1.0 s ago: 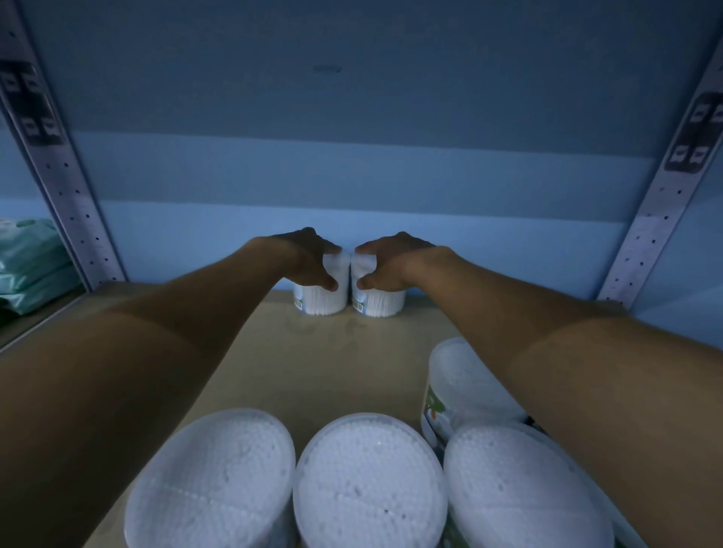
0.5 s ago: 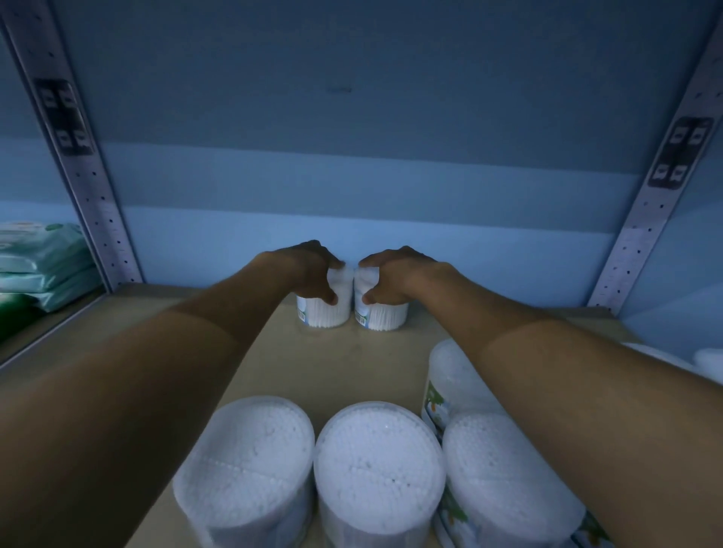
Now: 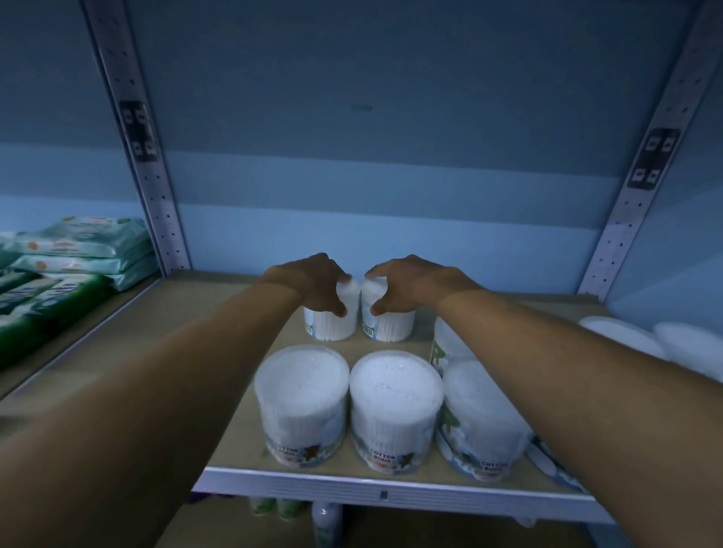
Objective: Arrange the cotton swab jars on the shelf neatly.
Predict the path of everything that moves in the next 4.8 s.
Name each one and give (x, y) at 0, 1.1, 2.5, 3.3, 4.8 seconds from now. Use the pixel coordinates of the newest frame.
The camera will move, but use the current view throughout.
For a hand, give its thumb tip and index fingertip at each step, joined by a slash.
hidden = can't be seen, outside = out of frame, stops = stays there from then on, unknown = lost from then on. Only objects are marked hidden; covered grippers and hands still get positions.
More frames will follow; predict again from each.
white cotton swab jar: (331, 312) (325, 323) (323, 324) (327, 321) (327, 316)
left hand: (347, 309)/(346, 271) (348, 317)/(343, 283) (355, 319)/(318, 292) (357, 325)/(329, 292) (357, 310)/(328, 284)
right hand: (370, 310)/(369, 270) (365, 319)/(366, 286) (374, 319)/(375, 289) (380, 321)/(376, 290) (380, 314)/(368, 282)

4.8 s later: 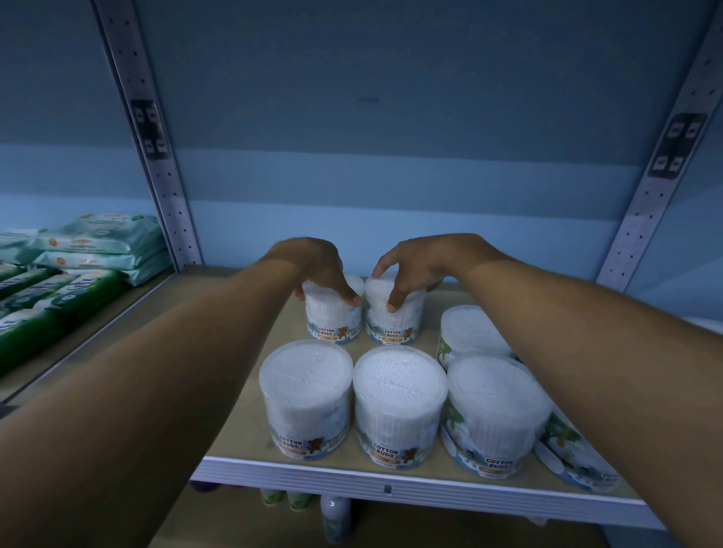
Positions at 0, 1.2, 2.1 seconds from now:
white cotton swab jar: (333, 311) (333, 328) (330, 329)
white cotton swab jar: (393, 312) (406, 334) (405, 333)
left hand: (363, 304)/(335, 278) (374, 332)/(332, 296) (359, 306)/(337, 285)
right hand: (386, 309)/(374, 276) (384, 337)/(380, 303) (385, 322)/(376, 285)

